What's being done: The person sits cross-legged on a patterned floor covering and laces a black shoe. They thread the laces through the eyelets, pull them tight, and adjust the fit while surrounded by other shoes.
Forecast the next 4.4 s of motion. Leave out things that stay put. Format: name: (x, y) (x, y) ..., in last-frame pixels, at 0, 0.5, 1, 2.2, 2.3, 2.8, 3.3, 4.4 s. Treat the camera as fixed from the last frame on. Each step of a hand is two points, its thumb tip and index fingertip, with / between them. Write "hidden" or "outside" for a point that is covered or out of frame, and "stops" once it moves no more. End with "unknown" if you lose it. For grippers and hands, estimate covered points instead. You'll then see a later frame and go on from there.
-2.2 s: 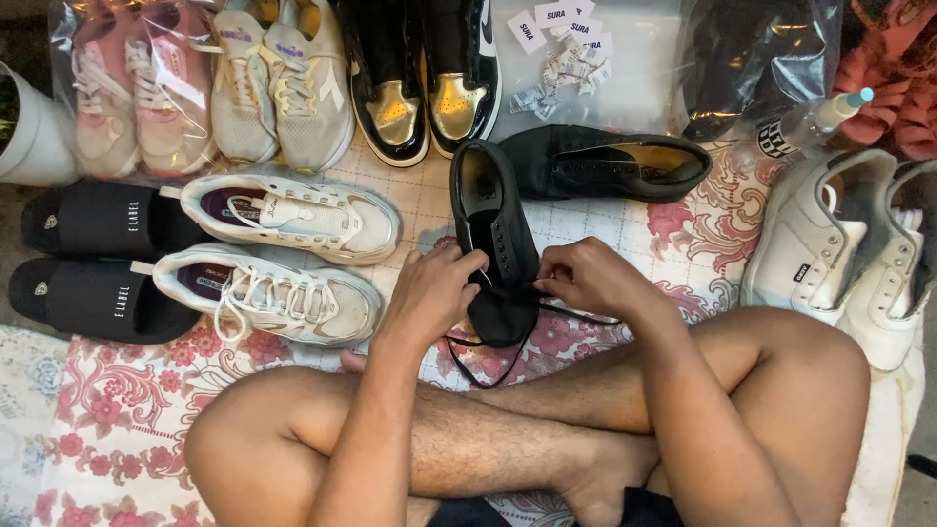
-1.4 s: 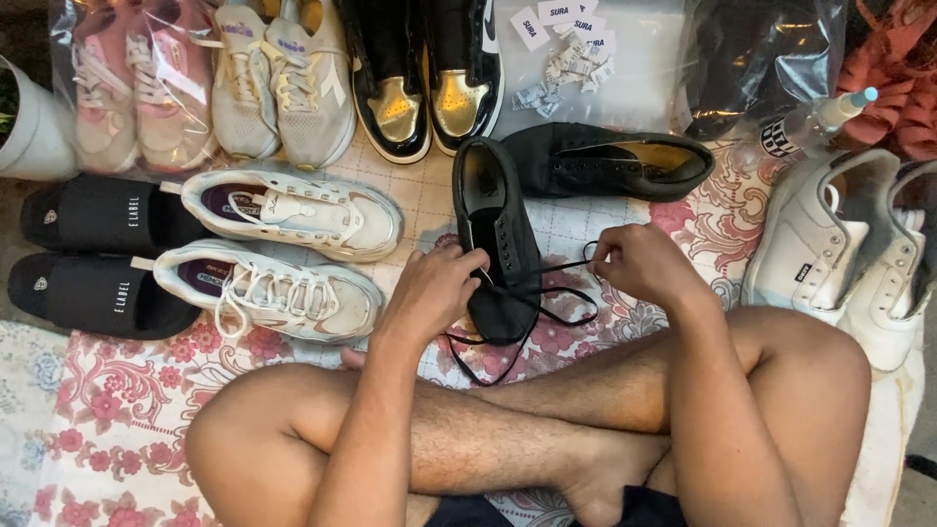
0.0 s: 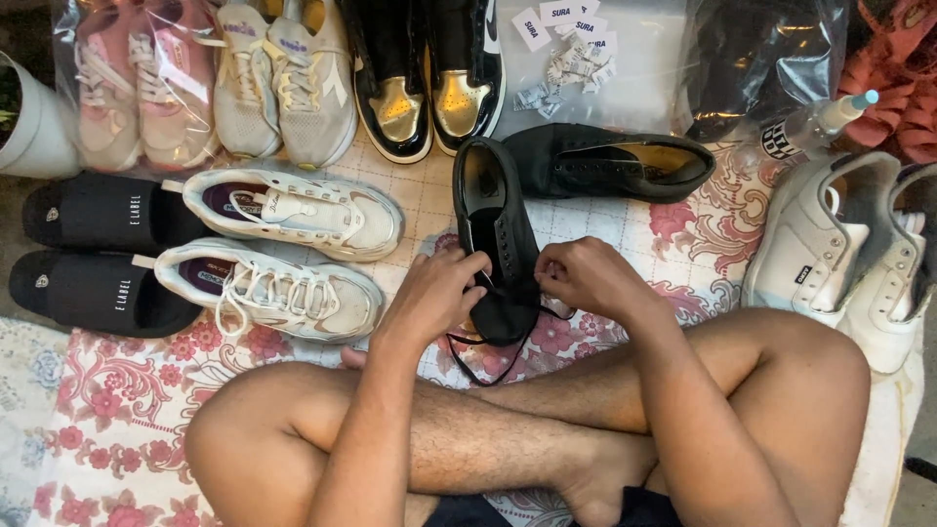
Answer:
black shoelace: (509, 319) (521, 305) (515, 311) (505, 315) (505, 315) (472, 330) stops
left hand: (477, 294)/(487, 270) (478, 295)/(486, 272) (478, 296)/(487, 272) (489, 311)/(484, 308) (483, 328)/(471, 328) (469, 300)/(449, 310) (449, 274)/(449, 273) (462, 294)/(474, 283)
right hand: (539, 279)/(547, 281) (569, 270)/(578, 268) (590, 268)/(596, 271) (533, 291)/(532, 284) stops

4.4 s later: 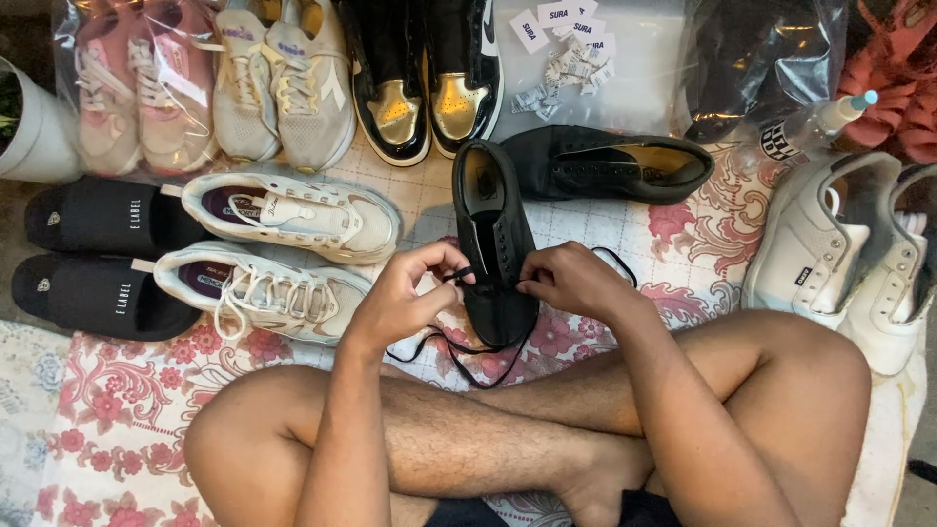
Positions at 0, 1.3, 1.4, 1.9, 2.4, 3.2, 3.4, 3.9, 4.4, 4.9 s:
black shoelace: (468, 325) (467, 322) (467, 323) (465, 323) (469, 324) (484, 324) stops
left hand: (458, 297)/(471, 285) (439, 247)/(428, 276) (439, 247)/(432, 275) (440, 275)/(430, 272) (454, 280)/(440, 279) (483, 270)/(443, 296) (490, 267)/(452, 296) (475, 242)/(459, 293) (473, 241)/(459, 287) (480, 248)/(463, 288)
right hand: (528, 290)/(532, 288) (528, 291)/(532, 289) (529, 291)/(533, 289) (531, 292)/(533, 292) (544, 287)/(544, 291) (578, 278)/(581, 282) (589, 279)/(594, 284) (531, 288)/(530, 279) (535, 287)/(537, 286) (556, 279)/(561, 281)

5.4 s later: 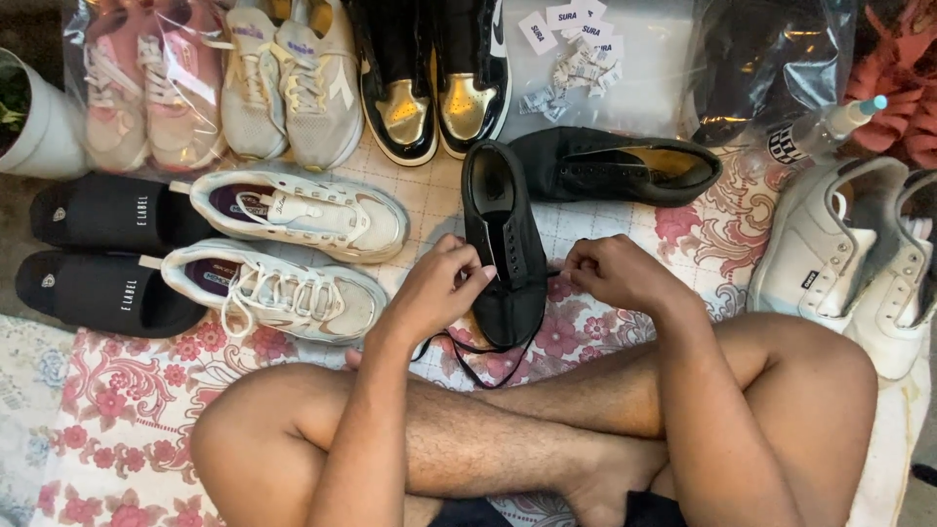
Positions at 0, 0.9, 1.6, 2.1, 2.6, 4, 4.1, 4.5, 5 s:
left hand: (490, 276)/(470, 288) (493, 290)/(484, 287) (485, 297)/(478, 294) (481, 305)/(463, 302) (477, 292)/(482, 283) (483, 280)/(482, 269) (483, 282)/(484, 273) (487, 286)/(485, 277) (478, 285)/(485, 273)
right hand: (576, 277)/(576, 280) (538, 281)/(533, 268) (506, 285)/(516, 291) (511, 288)/(526, 294) (510, 289)/(522, 291) (518, 291)/(528, 292) (524, 291)/(532, 290) (538, 294)/(544, 293) (539, 285)/(552, 286)

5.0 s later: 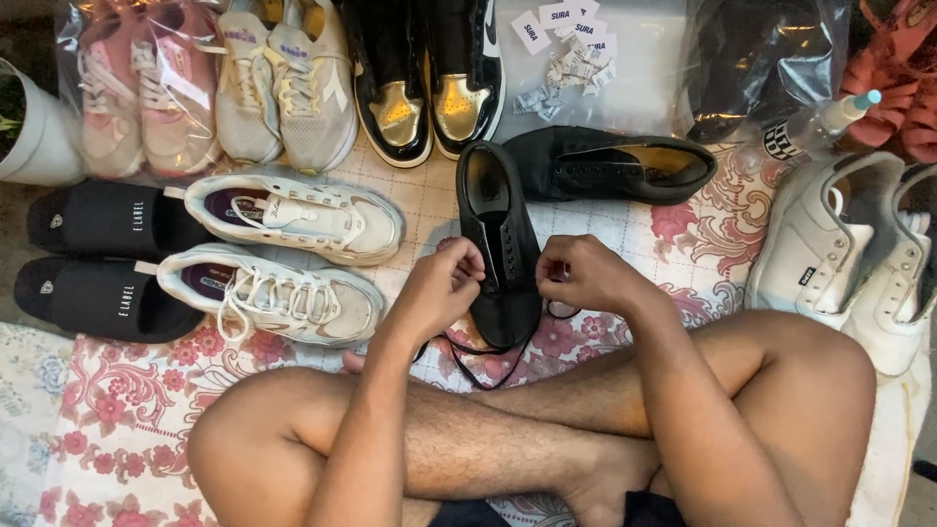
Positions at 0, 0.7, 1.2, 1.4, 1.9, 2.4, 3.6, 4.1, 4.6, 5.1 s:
black sneaker: (499, 244) (499, 245) (498, 247) (497, 246) (496, 246) (492, 250) (463, 218) stops
black shoelace: (501, 325) (505, 325) (510, 314) (510, 315) (502, 322) (500, 323) (473, 309) (483, 278) (473, 251) (461, 206)
left hand: (475, 286)/(482, 273) (492, 298)/(494, 284) (480, 286)/(482, 268) (482, 289)/(488, 268) (477, 294)/(492, 271) (475, 300)/(485, 274) (483, 308)/(488, 259) (505, 279)/(505, 297) (489, 259)/(485, 256) (473, 199)/(465, 213)
right hand: (536, 286)/(549, 286) (538, 279)/(549, 280) (560, 281)/(567, 279) (557, 285)/(563, 281) (552, 277)/(546, 279) (552, 291)/(551, 294) (477, 285)/(472, 307) (503, 184)/(498, 231) (469, 145)/(457, 175) (448, 116)/(424, 116)

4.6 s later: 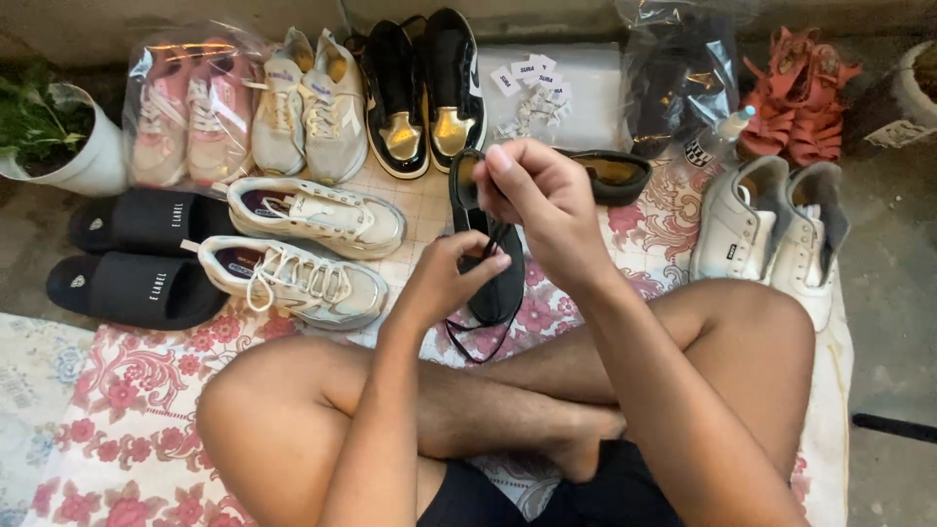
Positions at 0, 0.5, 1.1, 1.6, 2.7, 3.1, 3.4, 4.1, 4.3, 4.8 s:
black sneaker: (488, 239) (488, 239) (488, 239) (488, 239) (519, 249) stops
black shoelace: (489, 256) (480, 210) (497, 280) (459, 328) (482, 353) (484, 353) (486, 353) (488, 362) stops
left hand: (502, 263)/(497, 260) (489, 202)/(480, 216) (484, 269)/(491, 260) (427, 288)/(432, 283) (489, 288)/(488, 287) (492, 293)/(498, 291) (493, 293)/(490, 293) (516, 301)/(525, 292) (512, 296)/(518, 292) (507, 300)/(512, 285)
right hand: (495, 149)/(480, 180) (474, 118)/(449, 117) (576, 231)/(608, 268) (533, 322)/(547, 332) (547, 303)/(546, 304) (556, 285)/(554, 282) (560, 297)/(556, 295) stops

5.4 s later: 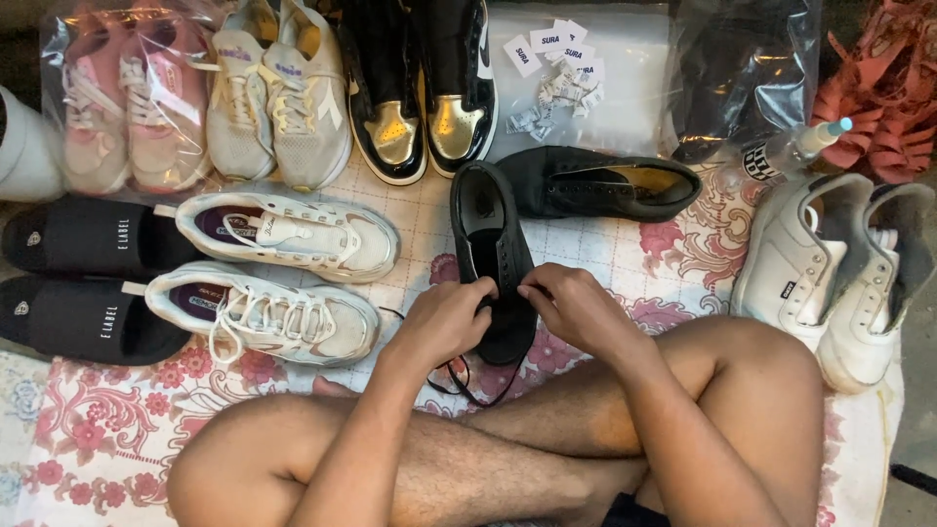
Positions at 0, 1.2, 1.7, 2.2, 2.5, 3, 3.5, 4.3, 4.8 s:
black shoelace: (468, 372) (493, 326) (500, 323) (496, 326) (485, 338) (472, 339) (477, 325) (495, 334) (485, 340)
left hand: (482, 307)/(487, 283) (433, 357)/(436, 353) (484, 290)/(493, 257) (509, 323)/(527, 299) (510, 305)/(515, 306) (488, 295)/(489, 301) (466, 281)/(467, 289) (440, 346)/(442, 349) (494, 299)/(497, 300)
right hand: (530, 292)/(525, 289) (555, 284)/(558, 291) (554, 308)/(557, 309) (545, 311)/(543, 323) (528, 300)/(528, 321) (523, 296)/(524, 321) (537, 313)/(535, 338) (576, 313)/(572, 341) (535, 331)/(537, 356)

